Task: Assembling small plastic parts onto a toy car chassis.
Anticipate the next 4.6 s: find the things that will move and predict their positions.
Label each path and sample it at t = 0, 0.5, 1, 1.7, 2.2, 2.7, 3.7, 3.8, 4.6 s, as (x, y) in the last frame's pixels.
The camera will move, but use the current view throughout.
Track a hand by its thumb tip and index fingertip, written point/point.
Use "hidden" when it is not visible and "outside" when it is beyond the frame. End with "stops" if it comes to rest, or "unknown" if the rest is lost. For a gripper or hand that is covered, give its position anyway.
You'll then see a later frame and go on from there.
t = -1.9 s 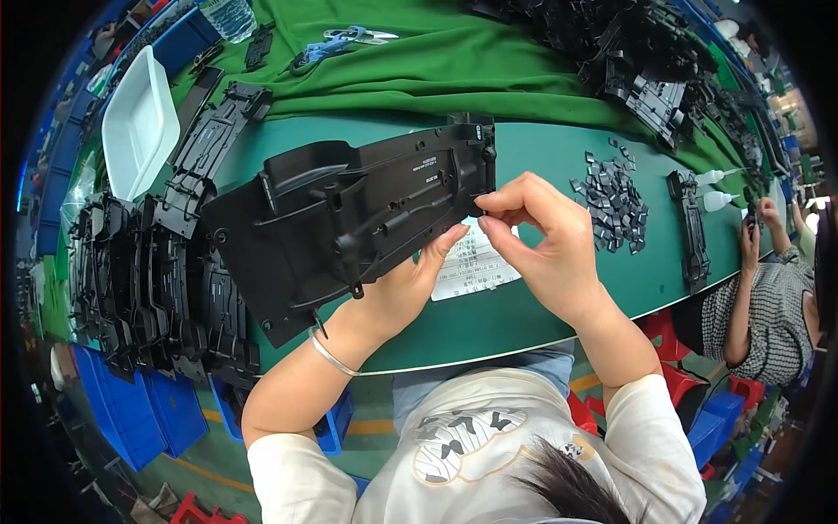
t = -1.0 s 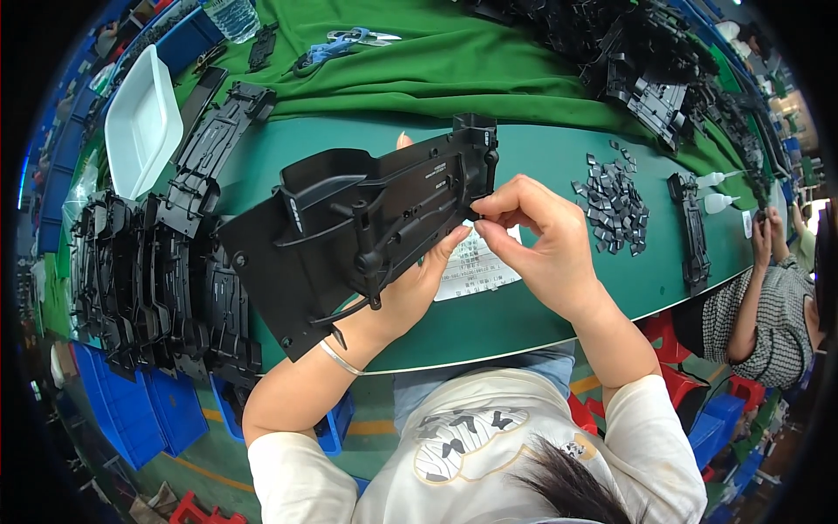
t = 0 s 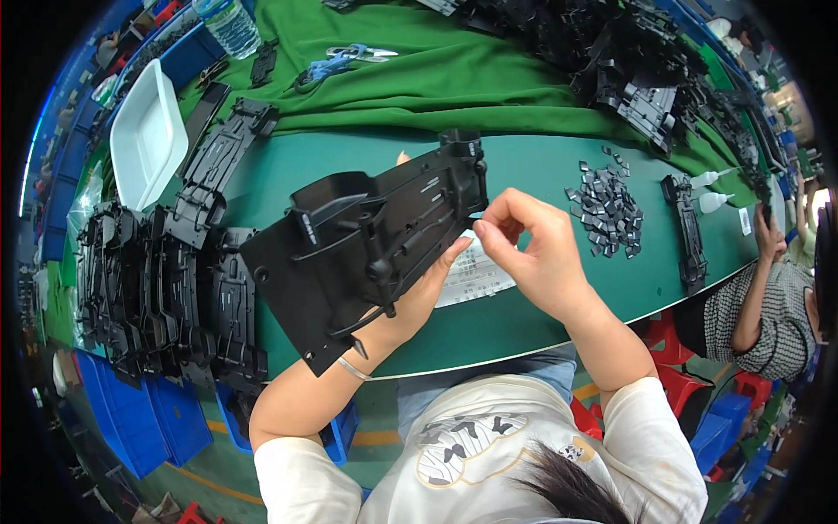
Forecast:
black toy car chassis: (371, 240) (333, 207) (323, 172) (337, 187) (347, 219) (358, 174) (232, 278) stops
left hand: (465, 248)/(445, 195) (406, 228)/(399, 214) (381, 188)/(374, 170) (416, 212)/(412, 205) (442, 232)/(432, 213) (454, 216)/(437, 195) (428, 208)/(434, 205) (416, 202)/(422, 198) (326, 259)/(316, 245)
right hand: (480, 229)/(491, 230) (630, 517)/(600, 523) outside (514, 203)/(512, 197) (464, 221)/(474, 212) (499, 164)/(484, 152) (310, 160)/(305, 139) (323, 165)/(316, 142) (695, 310)/(695, 307)

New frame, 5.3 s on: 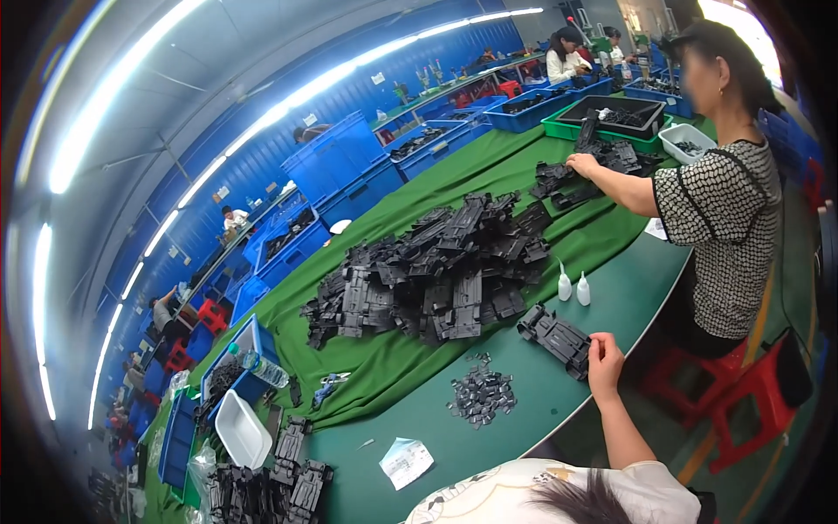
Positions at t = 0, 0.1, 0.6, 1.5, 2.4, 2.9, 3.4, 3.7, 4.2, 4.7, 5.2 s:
black toy car chassis: hidden hidden hidden (318, 323) (318, 323) (318, 323) (287, 351) (263, 382) (451, 434) (454, 435) (517, 401)
left hand: outside outside outside/(399, 522) outside outside/(354, 518) (336, 341)/(311, 330) (289, 356)/(274, 336) (272, 401)/(247, 363) (447, 485)/(391, 445) (449, 476)/(366, 449) (487, 448)/(428, 404)
right hand: (595, 340)/(594, 338) (596, 344)/(595, 342) (597, 341)/(596, 339) (615, 325)/(613, 323) (639, 310)/(635, 306) (652, 332)/(648, 331) (639, 324)/(636, 324) (629, 330)/(629, 327) (499, 408)/(495, 380) (509, 415)/(505, 389) (522, 417)/(497, 420)

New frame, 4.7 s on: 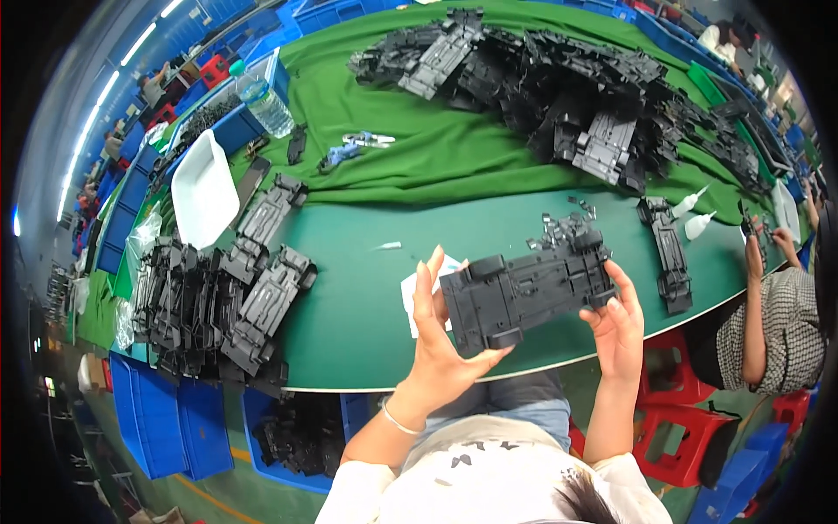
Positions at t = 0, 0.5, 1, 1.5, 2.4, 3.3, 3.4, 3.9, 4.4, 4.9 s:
black toy car chassis: (528, 288) (621, 290) (567, 253) (504, 262) (343, 310) (363, 326) (366, 326) (372, 327) (370, 327) (364, 321)
small black plastic part: hidden hidden hidden hidden hidden (489, 283) (478, 291) (472, 295) (478, 294) (495, 294)
left hand: (511, 349)/(423, 264) (588, 335)/(563, 234) (571, 303)/(566, 283) (519, 298)/(527, 281) (376, 326)/(359, 293) (386, 348)/(381, 309) (391, 349)/(386, 310) (394, 351)/(392, 313) (393, 351)/(390, 314) (390, 344)/(386, 313)
right hand: (611, 302)/(609, 265) (611, 310)/(584, 296) (610, 333)/(573, 334) (587, 299)/(554, 320) (561, 218)/(564, 214) (501, 289)/(492, 278) (493, 296)/(485, 284) (491, 300)/(480, 290) (494, 296)/(487, 289) (499, 295)/(503, 286)

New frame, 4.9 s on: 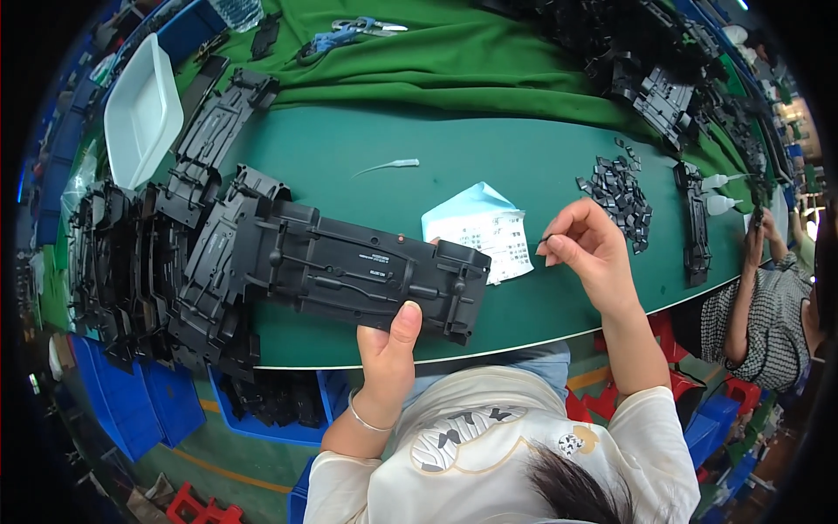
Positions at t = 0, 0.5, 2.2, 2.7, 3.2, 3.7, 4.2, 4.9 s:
black toy car chassis: (367, 272) (420, 233) (430, 247) (434, 251) (442, 253) (454, 255) (459, 284) (393, 246)
small black plastic part: (543, 241) (572, 236) (559, 236) (558, 235) (561, 235) (561, 234) (566, 230) hidden
left hand: (411, 308)/(397, 259) (523, 279)/(495, 211) (538, 285)/(533, 232) (539, 284)/(535, 233) (542, 286)/(539, 235) (549, 279)/(548, 240) (548, 281)/(539, 228) (486, 276)/(467, 222)
right hand: (548, 243)/(553, 233) (574, 258)/(584, 240) (560, 249)/(574, 238) (560, 247)/(574, 236) (562, 247)/(576, 236) (562, 248)/(577, 238) (590, 246)/(591, 226) (628, 158)/(630, 153)

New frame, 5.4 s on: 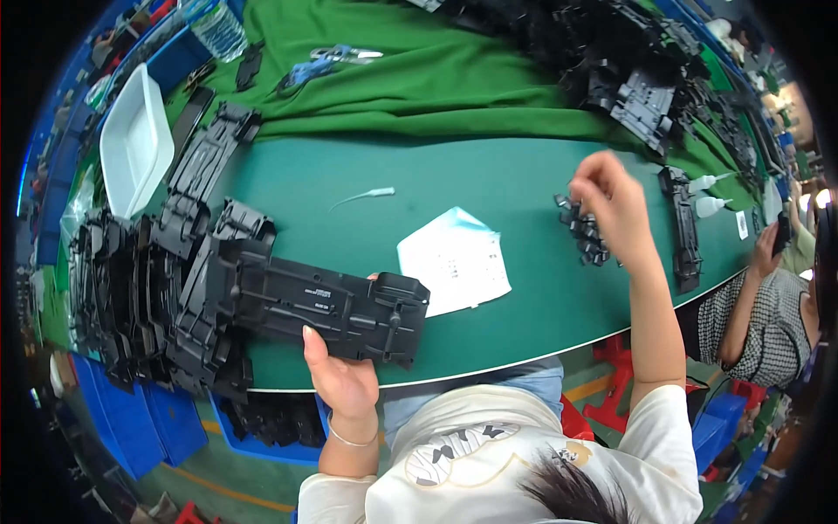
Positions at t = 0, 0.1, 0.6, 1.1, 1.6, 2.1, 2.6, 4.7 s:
black toy car chassis: (318, 301) (329, 300) (341, 299) (343, 297) (339, 298) (323, 298) (330, 278) (371, 334)
small black plastic part: (574, 194) (519, 234) (479, 261) (485, 258) (506, 249) (518, 257) (497, 283) (442, 288)
left hand: (300, 329)/(324, 282) (300, 330)/(324, 290) (305, 332)/(330, 294) (307, 332)/(330, 293) (311, 334)/(333, 293) (326, 332)/(338, 292) (381, 302)/(377, 269) (443, 311)/(423, 277)
right hand: (574, 190)/(579, 183) (536, 237)/(533, 224) (499, 265)/(496, 258) (506, 262)/(502, 258) (513, 252)/(518, 244) (524, 269)/(526, 251) (509, 296)/(514, 282) (461, 294)/(460, 280)

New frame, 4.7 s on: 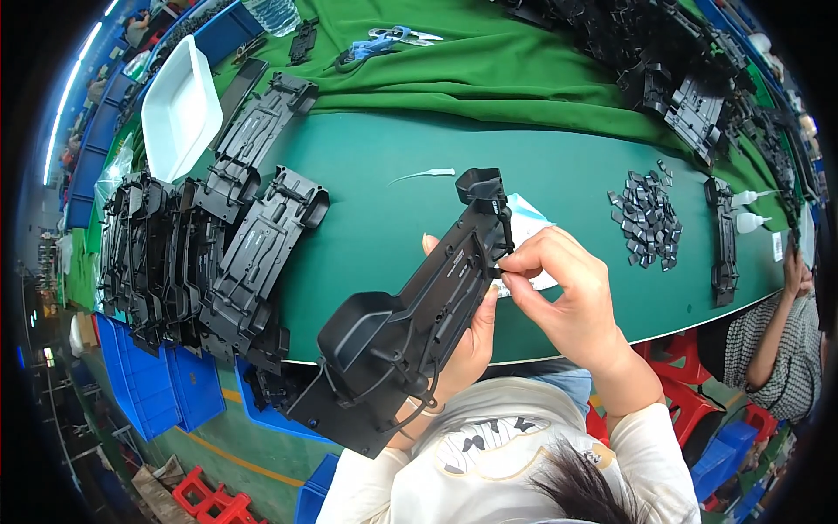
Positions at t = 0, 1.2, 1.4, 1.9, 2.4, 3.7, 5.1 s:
black toy car chassis: (412, 314) (411, 314) (412, 314) (401, 303) (410, 299) (252, 271) (252, 271)
small black plastic part: (504, 210) (501, 210) (501, 211) (486, 203) (489, 196) hidden hidden
small black plastic part: (496, 271) (500, 271) (499, 272) (512, 274) (514, 270) hidden hidden
left hand: (492, 296)/(475, 260) (498, 292)/(490, 268) (496, 292)/(489, 268) (505, 290)/(498, 265) (499, 293)/(490, 259) (548, 287)/(546, 264) (530, 305)/(516, 246)
right hand: (514, 280)/(516, 265) (511, 276)/(523, 272) (514, 276)/(523, 267) (496, 215)/(509, 203) (497, 202)/(508, 202) (363, 30)/(367, 11) (668, 149)/(666, 109)

